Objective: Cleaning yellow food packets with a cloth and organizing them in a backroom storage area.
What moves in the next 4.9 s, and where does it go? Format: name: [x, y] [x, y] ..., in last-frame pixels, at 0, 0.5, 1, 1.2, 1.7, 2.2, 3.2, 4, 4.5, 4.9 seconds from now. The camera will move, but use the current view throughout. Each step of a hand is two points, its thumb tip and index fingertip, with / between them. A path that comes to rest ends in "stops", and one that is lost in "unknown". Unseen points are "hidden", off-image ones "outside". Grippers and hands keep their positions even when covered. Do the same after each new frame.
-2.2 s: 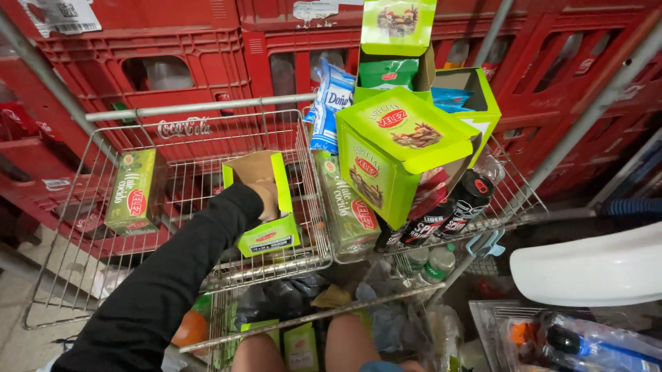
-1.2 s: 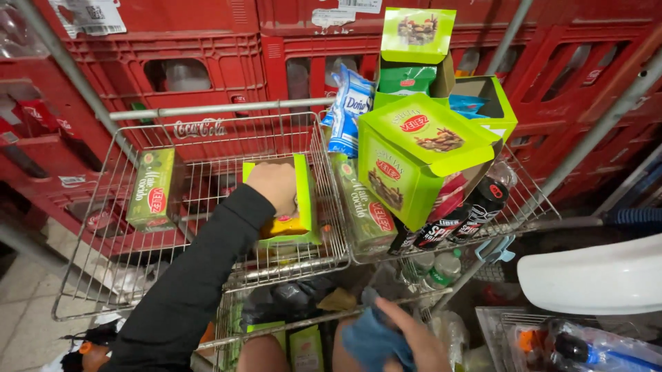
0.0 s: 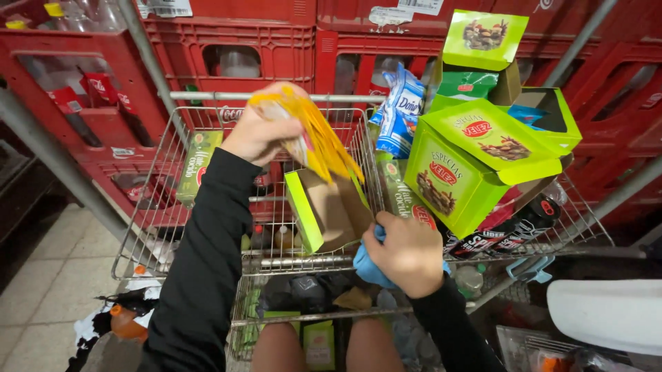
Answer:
small open lime-green cardboard box: [329, 210] [325, 207] [329, 199] [329, 192] [334, 191] [333, 194] [334, 193] [340, 190] [317, 153] [265, 140]
blue cleaning cloth: [372, 262] [363, 260] [361, 260] [362, 259] [366, 258] [365, 261] [365, 259] [368, 256] [362, 225] [302, 182]
bunch of yellow food packets: [307, 132] [231, 128] [241, 210] [252, 220] [276, 237] [279, 241] [274, 224] [303, 238] [320, 237] [321, 242]
left hand: [307, 133]/[305, 97] [217, 119]/[208, 120] [235, 204]/[225, 198] [252, 216]/[243, 209] [281, 234]/[267, 220] [289, 241]/[261, 211] [279, 223]/[270, 214] [292, 217]/[281, 223] [291, 235]/[281, 219] [247, 203]/[218, 146]
right hand: [373, 227]/[379, 235] [369, 225]/[375, 238] [376, 222]/[381, 246] [381, 219]/[384, 248] [387, 218]/[389, 251] [388, 216]/[391, 249] [390, 214]/[395, 248] [394, 215]/[398, 249] [375, 176]/[379, 203] [303, 141]/[308, 154]

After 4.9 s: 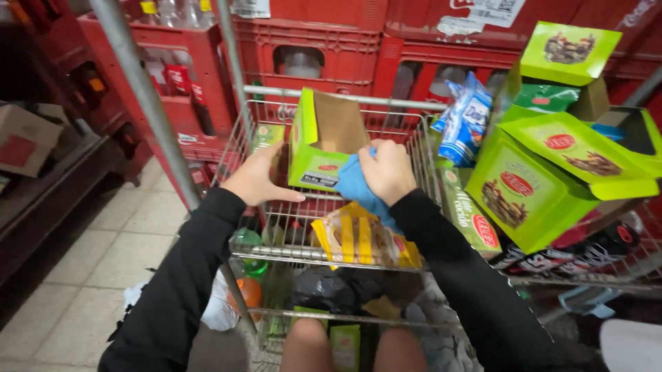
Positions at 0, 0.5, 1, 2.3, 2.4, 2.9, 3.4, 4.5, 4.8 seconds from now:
small open lime-green cardboard box: [327, 142] [304, 149] [301, 144] [310, 148] stops
blue cleaning cloth: [358, 186] [328, 192] [327, 183] outside outside outside [630, 362] [470, 291] [418, 240]
single yellow food packet: hidden hidden hidden hidden hidden hidden hidden [332, 91] [281, 82]
left hand: [304, 201]/[282, 143] [289, 189]/[273, 146] [288, 180]/[269, 155] [422, 221]/[442, 193] [441, 218]/[464, 199] [394, 234]/[389, 210] [390, 256]/[376, 223] [324, 95]/[321, 88] [273, 80]/[268, 84]
right hand: [365, 146]/[367, 159] [327, 154]/[332, 168] [325, 148]/[332, 159] outside outside outside [616, 329]/outside [457, 261]/[456, 192] [395, 224]/[388, 213]

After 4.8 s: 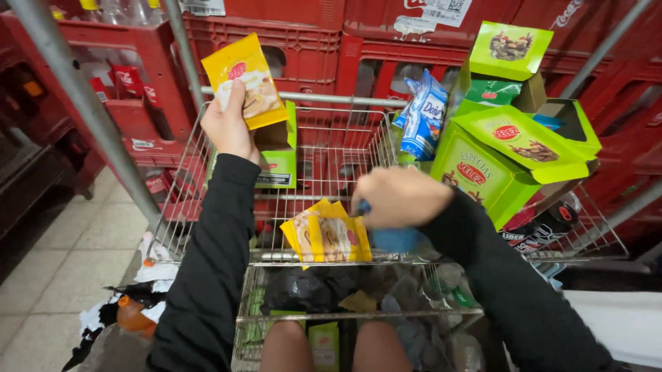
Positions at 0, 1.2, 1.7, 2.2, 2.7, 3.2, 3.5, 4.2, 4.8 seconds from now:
blue cleaning cloth: [391, 234] [298, 63] [289, 112] [346, 108] [321, 93] [291, 104] [283, 123] [313, 146] [342, 105]
single yellow food packet: [244, 83] [288, 103] [286, 89] [299, 98] [305, 127] [296, 114] [292, 106] [291, 112] [276, 113]
left hand: [236, 81]/[231, 84] [282, 95]/[281, 85] [258, 95]/[266, 82] [269, 90]/[286, 78] [288, 97]/[303, 103] [253, 92]/[292, 88] [248, 94]/[292, 89] [262, 88]/[293, 92] [242, 83]/[275, 90]
right hand: [368, 219]/[361, 209] [298, 70]/[289, 47] [290, 130]/[273, 105] [329, 104]/[326, 112] [328, 111]/[325, 87] [286, 124]/[280, 91] [279, 144]/[268, 111] [311, 165]/[296, 141] [351, 118]/[337, 100]

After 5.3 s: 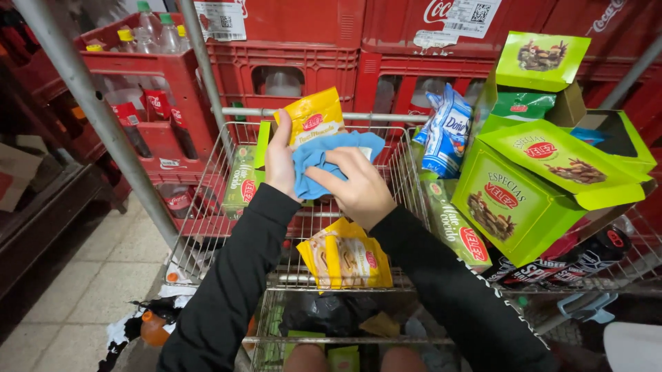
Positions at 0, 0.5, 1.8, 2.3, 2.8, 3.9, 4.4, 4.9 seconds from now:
blue cleaning cloth: [326, 160] [343, 152] [350, 137] [376, 115] [332, 148] [356, 124] [312, 160] [322, 150]
single yellow food packet: [313, 126] [313, 140] [326, 150] [322, 146] [323, 160] [307, 141] [312, 133] [317, 130]
left hand: [280, 110]/[312, 113] [284, 110]/[315, 115] [302, 121]/[333, 123] [289, 111]/[321, 117] [302, 124]/[334, 130] [284, 111]/[304, 115] [293, 111]/[318, 113] [294, 119]/[319, 122]
right hand: [326, 168]/[305, 167] [351, 157]/[337, 154] [335, 160]/[324, 148] [396, 140]/[374, 111] [335, 164]/[314, 152] [376, 145]/[357, 114] [326, 162]/[300, 153] [338, 159]/[310, 144]

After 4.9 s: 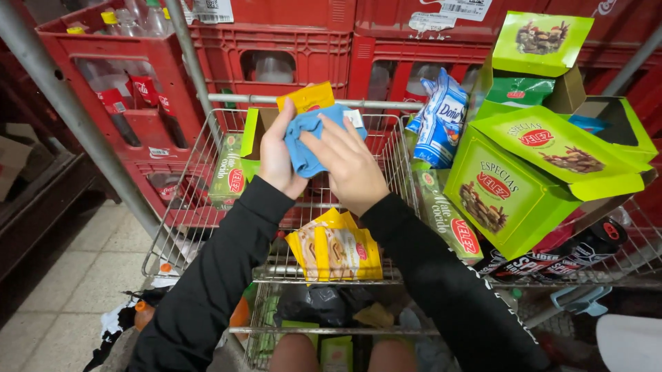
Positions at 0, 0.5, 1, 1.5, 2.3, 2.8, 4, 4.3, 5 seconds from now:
blue cleaning cloth: [313, 138] [356, 111] [307, 149] [309, 151] [339, 155] [345, 157] [340, 151] [378, 127] [350, 127]
single yellow food packet: [308, 118] [307, 126] [295, 115] [287, 107] [298, 111] [323, 112] [291, 129] [319, 142] [332, 162]
left hand: [284, 105]/[311, 109] [289, 98]/[304, 102] [282, 105]/[297, 103] [268, 94]/[284, 89] [272, 88]/[290, 86] [292, 95]/[292, 92] [263, 95]/[293, 90] [300, 105]/[322, 107] [309, 107]/[350, 115]
right hand: [330, 148]/[300, 131] [367, 135]/[355, 101] [330, 149]/[304, 136] [309, 165]/[286, 161] [367, 115]/[355, 103] [332, 137]/[351, 116] [335, 147]/[337, 114] [377, 121]/[383, 96] [338, 151]/[337, 121]

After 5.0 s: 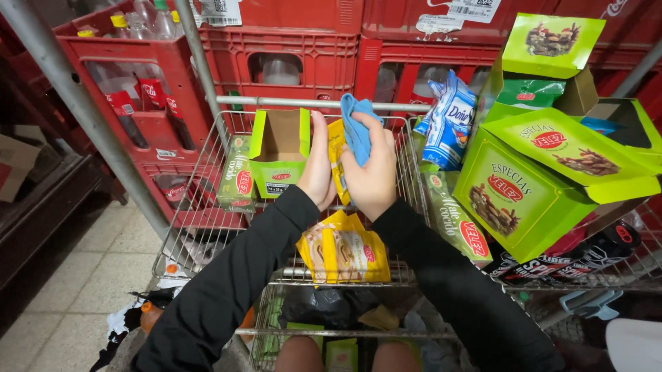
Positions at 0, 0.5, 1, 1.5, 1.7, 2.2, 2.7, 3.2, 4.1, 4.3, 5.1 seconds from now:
blue cleaning cloth: [357, 126] [340, 134] [330, 150] [329, 149] [339, 140] [364, 117] [348, 140] [319, 163] [355, 133] [361, 112] [344, 150]
single yellow food packet: [338, 160] [332, 165] [334, 141] [323, 134] [319, 136] [308, 130] [305, 130] [304, 118] [304, 125] [302, 123] [306, 130]
left hand: [316, 105]/[357, 114] [306, 107]/[352, 111] [300, 104]/[348, 114] [309, 104]/[335, 105] [300, 97]/[330, 101] [278, 87]/[308, 91] [276, 90]/[301, 94] [270, 91]/[299, 93] [267, 85]/[298, 87] [268, 84]/[297, 87] [278, 94]/[313, 89]
right hand: [344, 150]/[344, 120] [334, 162]/[326, 133] [329, 169]/[314, 142] [341, 161]/[321, 153] [354, 154]/[336, 144] [380, 142]/[368, 125] [363, 150]/[336, 140] [323, 169]/[307, 168] [370, 145]/[357, 139] [379, 139]/[366, 112] [346, 145]/[340, 128]

